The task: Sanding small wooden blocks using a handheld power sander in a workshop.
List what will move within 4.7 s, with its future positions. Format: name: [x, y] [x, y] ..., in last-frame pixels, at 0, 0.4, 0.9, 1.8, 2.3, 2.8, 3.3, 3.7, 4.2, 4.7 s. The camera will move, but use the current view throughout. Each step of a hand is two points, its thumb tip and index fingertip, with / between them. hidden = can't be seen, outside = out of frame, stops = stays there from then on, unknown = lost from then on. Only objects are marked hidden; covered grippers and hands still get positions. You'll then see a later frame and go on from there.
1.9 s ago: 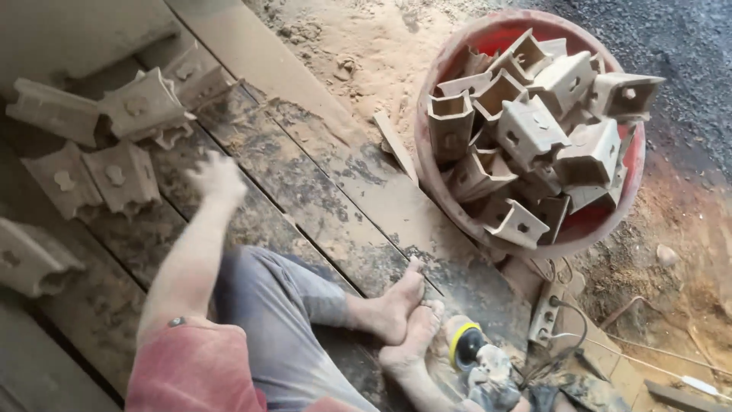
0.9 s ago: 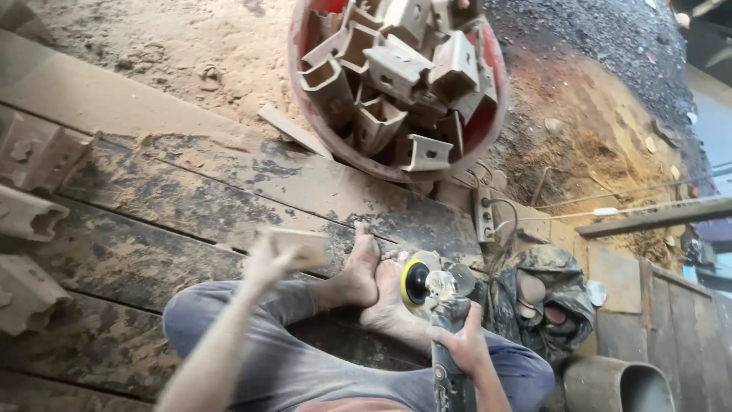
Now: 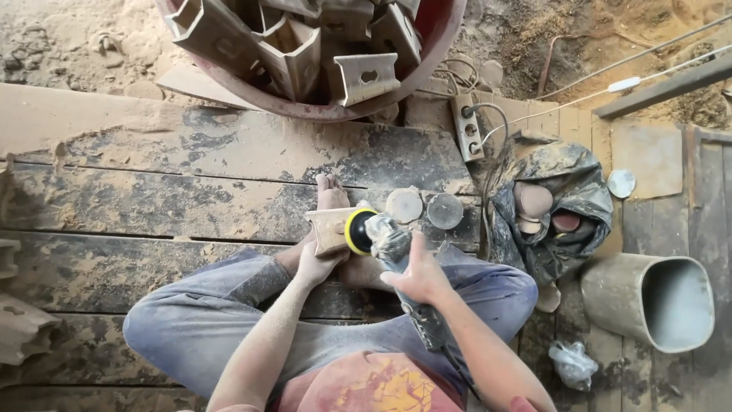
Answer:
handheld power sander with yellow pad: [395, 254] [373, 251] [397, 249] [387, 254] [389, 248] [373, 255] [369, 256] [385, 253] [382, 248] [382, 247]
right hand: [380, 278]/[408, 238] [361, 276]/[387, 239] [383, 272]/[414, 241] [371, 281]/[403, 245] [375, 275]/[407, 241] [362, 285]/[390, 247] [360, 286]/[387, 249] [369, 283]/[400, 248] [368, 277]/[398, 243] [369, 276]/[400, 242]

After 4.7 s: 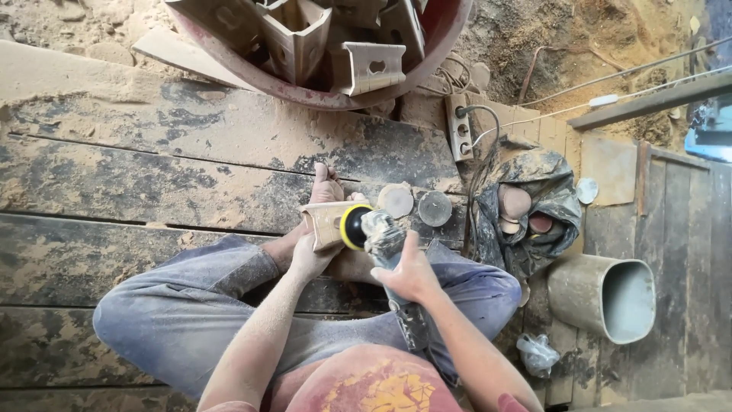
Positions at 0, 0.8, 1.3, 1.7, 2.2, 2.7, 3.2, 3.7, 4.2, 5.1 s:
handheld power sander with yellow pad: [385, 245] [449, 267] [447, 271] [450, 272] [449, 273] [445, 269] [454, 279] [457, 279] [455, 277] [399, 254]
hollow carved wooden block: [328, 223] [347, 232] [360, 251] [358, 271] [371, 260] [371, 294] [344, 238] [351, 241] [345, 232] [331, 227]
left hand: [346, 242]/[340, 232] [365, 268]/[350, 252] [362, 284]/[365, 278] [384, 301]/[368, 308] [378, 307]/[346, 301] [295, 234]/[335, 188] [366, 213]/[346, 217] [357, 288]/[369, 253] [318, 226]/[342, 211] [308, 224]/[318, 215]
right hand: [373, 274]/[402, 240] [428, 283]/[463, 262] [425, 287]/[462, 265] [432, 290]/[463, 265] [432, 288]/[464, 265] [424, 286]/[464, 260] [433, 294]/[476, 266] [437, 294]/[474, 270] [436, 295]/[471, 270] [386, 283]/[413, 245]

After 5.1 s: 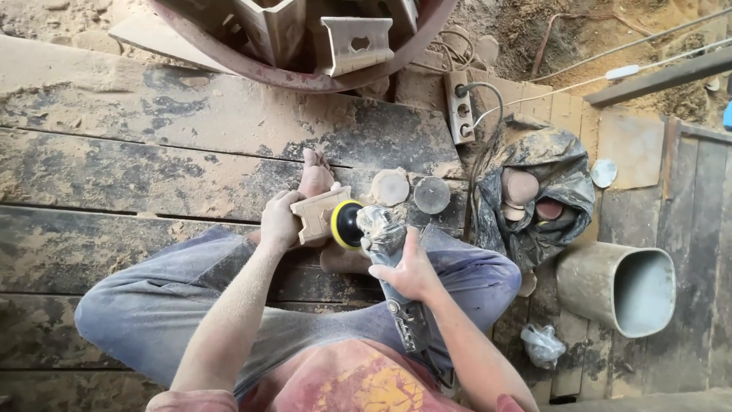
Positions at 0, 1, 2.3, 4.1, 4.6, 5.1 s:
handheld power sander with yellow pad: [387, 243] [387, 242] [452, 255] hidden hidden [408, 242]
hollow carved wooden block: [320, 215] [321, 218] [294, 291] outside stops
left hand: [295, 212]/[306, 203] [297, 211]/[305, 204] [245, 265]/[318, 213] outside outside outside
right hand: [372, 273]/[403, 232] [368, 266]/[399, 231] [430, 273]/[472, 250] unknown

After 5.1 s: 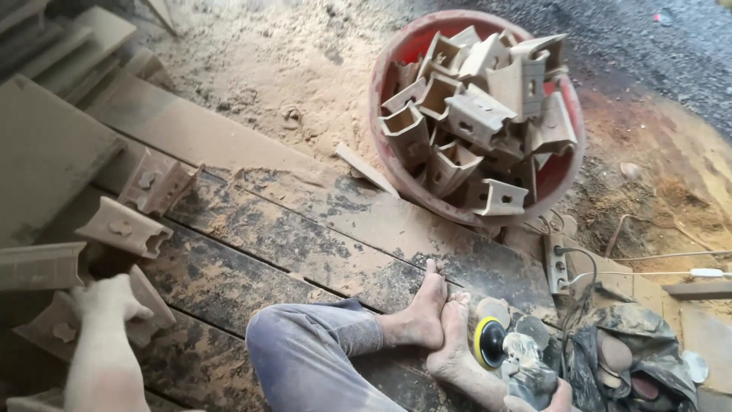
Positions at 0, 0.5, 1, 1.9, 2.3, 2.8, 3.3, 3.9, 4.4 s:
handheld power sander with yellow pad: [526, 372] [532, 378] [526, 382] [471, 339] [480, 343] [472, 340] [485, 344] [470, 343] [481, 344]
hollow carved wooden block: [140, 307] [342, 273] [430, 317] [406, 308] [416, 308] [405, 306] [417, 307] [403, 313] [411, 310]
left hand: [151, 315]/[130, 297] [353, 274]/[332, 255] [415, 346]/[411, 300] [413, 338]/[407, 329] [423, 336]/[414, 326] [412, 338]/[406, 329] [421, 340]/[412, 328] [410, 341]/[404, 330] [421, 339]/[409, 326]
right hand: [502, 398]/[547, 377] [515, 399]/[546, 377] [506, 395]/[535, 376] [465, 366]/[487, 333] [469, 365]/[493, 338] [464, 364]/[486, 332] [474, 363]/[502, 335] [462, 370]/[483, 340] [470, 368]/[492, 337]

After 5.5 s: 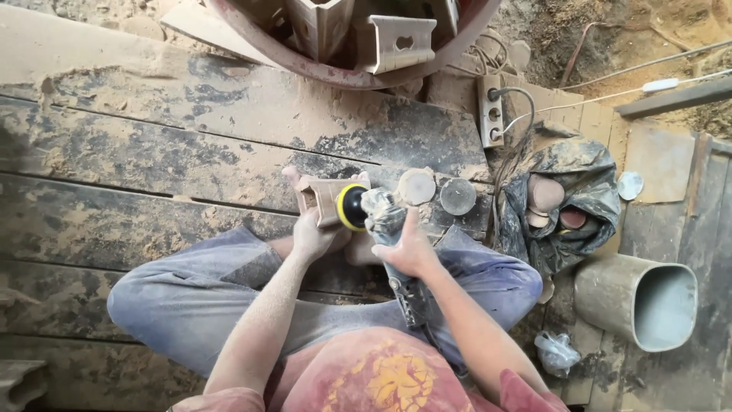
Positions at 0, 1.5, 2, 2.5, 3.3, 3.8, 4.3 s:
handheld power sander with yellow pad: [389, 225] [445, 243] [458, 242] [459, 249] [407, 232] [392, 230] [395, 228]
hollow carved wooden block: [325, 199] [336, 224] [343, 254] [348, 269] [330, 208] stops
left hand: [345, 226]/[333, 216] [345, 257]/[351, 226] [337, 273]/[341, 264] [281, 239]/[322, 217] [348, 239]/[326, 223] [345, 236]/[327, 221] [339, 228]/[320, 209]
right hand: [370, 251]/[405, 211] [421, 260]/[456, 240] [436, 258]/[472, 241] [442, 267]/[473, 244] [393, 260]/[423, 224] [379, 253]/[407, 215] [382, 251]/[409, 214]

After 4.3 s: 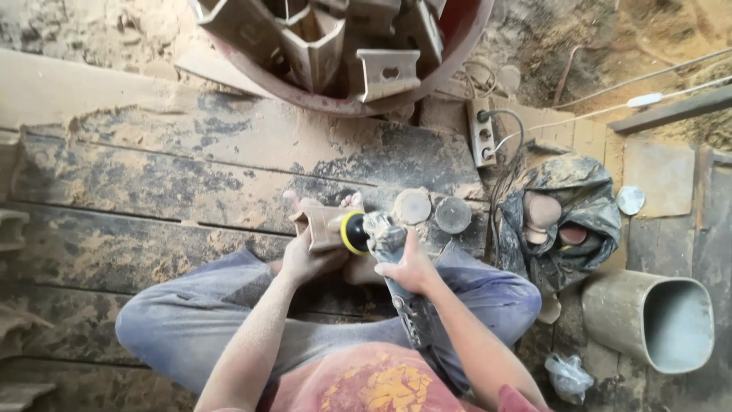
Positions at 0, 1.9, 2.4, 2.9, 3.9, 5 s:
handheld power sander with yellow pad: [389, 246] hidden hidden hidden [419, 257] [369, 247]
hollow carved wooden block: [325, 227] outside outside outside hidden hidden
hollow carved wooden block: [9, 166] [9, 166] [9, 166] outside [326, 220] [313, 230]
left hand: [336, 248]/[318, 230] outside outside outside [332, 252]/[320, 228] [341, 256]/[315, 233]

